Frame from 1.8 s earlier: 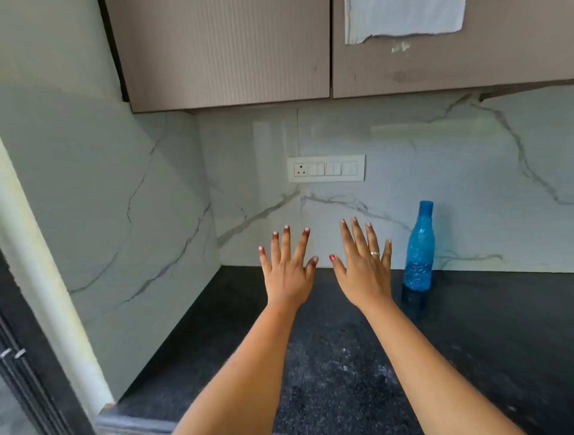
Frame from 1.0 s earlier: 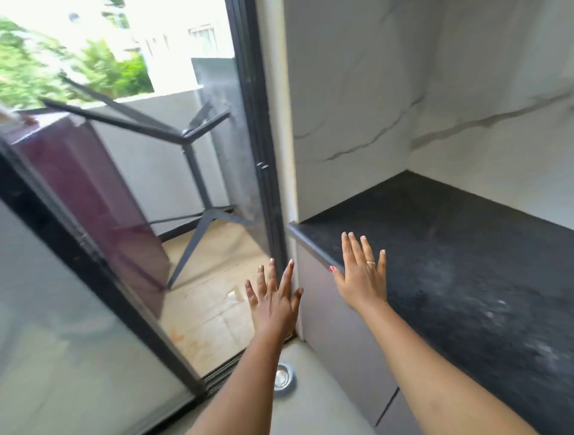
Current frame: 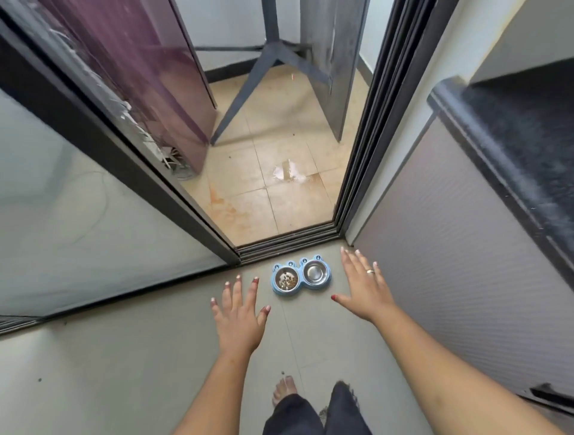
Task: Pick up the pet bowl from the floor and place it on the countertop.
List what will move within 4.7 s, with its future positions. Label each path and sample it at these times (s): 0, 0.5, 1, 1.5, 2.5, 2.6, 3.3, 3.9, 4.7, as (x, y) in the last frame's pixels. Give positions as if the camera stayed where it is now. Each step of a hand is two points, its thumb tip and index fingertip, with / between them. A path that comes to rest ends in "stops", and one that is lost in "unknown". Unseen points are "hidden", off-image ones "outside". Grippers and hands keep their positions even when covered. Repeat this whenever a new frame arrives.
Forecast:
light blue double pet bowl: (300, 276) (300, 276) (300, 276) (302, 275) (346, 228) (365, 215) hidden hidden hidden
left hand: (268, 302)/(252, 274) (294, 304)/(276, 281) (297, 298)/(272, 275) (295, 292)/(275, 275) (309, 269)/(273, 206) (312, 265)/(274, 184) outside outside outside
right hand: (331, 291)/(347, 244) (324, 292)/(337, 262) (310, 290)/(327, 260) (314, 288)/(329, 263) (371, 271)/(442, 209) (391, 273)/(486, 196) unknown

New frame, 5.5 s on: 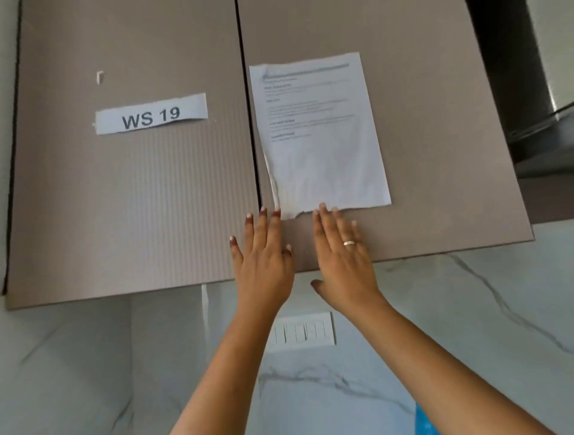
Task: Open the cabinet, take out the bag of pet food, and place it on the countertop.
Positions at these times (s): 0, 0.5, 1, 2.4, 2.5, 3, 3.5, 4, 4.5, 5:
brown cabinet door with paper sheet: (377, 117) (368, 109) (371, 91) hidden hidden hidden (559, 61) stops
right hand: (318, 279)/(315, 213) (310, 251)/(297, 214) (308, 265)/(301, 210) unknown

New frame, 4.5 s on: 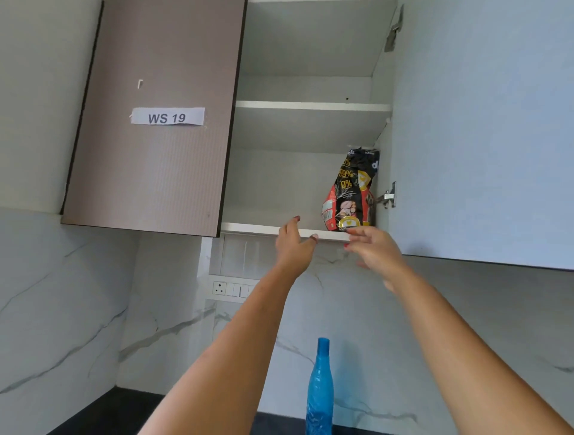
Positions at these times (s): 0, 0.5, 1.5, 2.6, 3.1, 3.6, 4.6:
black and red pet food bag: (351, 193) (351, 193) (347, 194) (350, 173) (353, 230) (264, 400) outside
left hand: (313, 234)/(297, 216) (321, 212)/(313, 198) (323, 220)/(317, 208) (328, 199)/(318, 180) (317, 215)/(314, 212) (208, 387)/(229, 380) outside
right hand: (346, 245)/(345, 230) (333, 224)/(342, 206) (333, 213)/(366, 191) (345, 188)/(363, 178) (350, 246)/(376, 237) outside/(280, 417) outside

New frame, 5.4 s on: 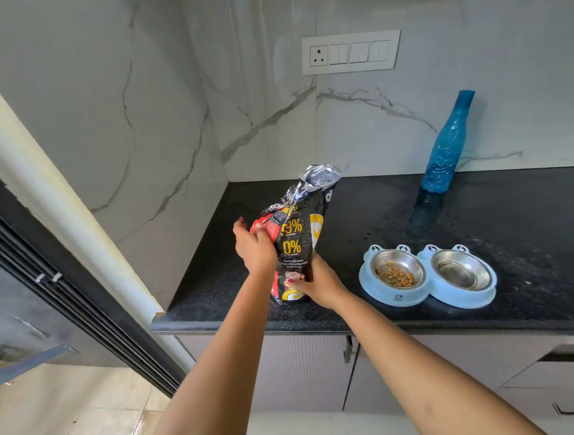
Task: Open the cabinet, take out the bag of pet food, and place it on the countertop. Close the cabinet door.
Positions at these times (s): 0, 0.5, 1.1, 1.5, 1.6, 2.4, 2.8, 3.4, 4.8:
black and red pet food bag: (291, 240) (315, 233) (315, 233) (315, 233) (315, 233) (315, 233) (315, 233) (315, 233) (299, 233)
left hand: (256, 224)/(241, 219) (402, 127)/(369, 104) unknown
right hand: (287, 279)/(296, 249) (407, 171)/(430, 128) unknown

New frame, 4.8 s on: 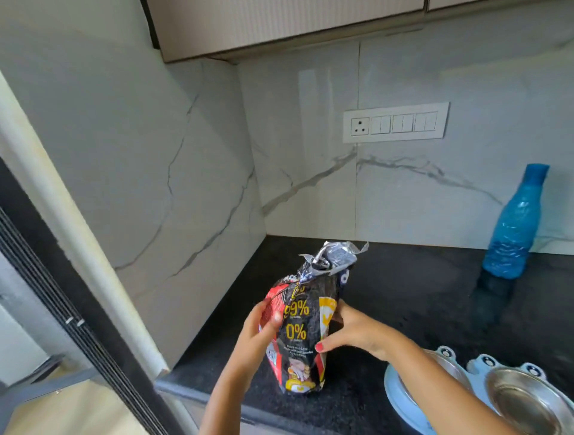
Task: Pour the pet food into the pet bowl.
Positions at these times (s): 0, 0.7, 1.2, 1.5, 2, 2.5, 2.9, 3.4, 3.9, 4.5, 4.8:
black and red pet food bag: (300, 321) (322, 321) (310, 328) (312, 332) (320, 347) (317, 338) (330, 338) (340, 341) (352, 357) (362, 364) (363, 367)
left hand: (292, 314)/(283, 298) (326, 354)/(291, 302) (290, 343)/(289, 263) (293, 342)/(294, 294) (296, 345)/(294, 312) (305, 340)/(304, 289) (329, 345)/(328, 298) (344, 353)/(336, 300) (350, 352)/(352, 310) (354, 351)/(352, 305) (357, 352)/(353, 305)
right hand: (318, 352)/(312, 304) (312, 367)/(310, 343) (321, 355)/(320, 338) (320, 360)/(327, 328) (341, 374)/(336, 376) (326, 357)/(319, 340) (332, 368)/(340, 339) (344, 362)/(347, 340) (352, 378)/(361, 358) (420, 385)/(413, 387) (418, 388)/(420, 390)

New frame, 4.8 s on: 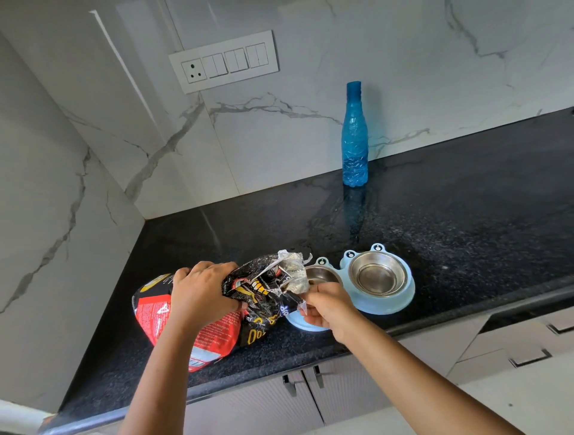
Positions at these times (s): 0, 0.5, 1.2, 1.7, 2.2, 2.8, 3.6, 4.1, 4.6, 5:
left hand: (246, 296)/(234, 256) (249, 295)/(234, 257) (249, 294)/(234, 254) (257, 298)/(239, 259) (260, 300)/(246, 260) (264, 303)/(249, 269) (256, 299)/(254, 273) (262, 295)/(257, 281) (263, 292)/(258, 279) (268, 292)/(260, 278)
right hand: (303, 299)/(303, 300) (318, 288)/(315, 283) (297, 312)/(295, 310) (238, 322)/(248, 300) (258, 311)/(248, 305) (265, 307)/(251, 309) (253, 309)/(250, 303) (265, 299)/(250, 301) (270, 301)/(250, 303) (267, 307)/(253, 303)

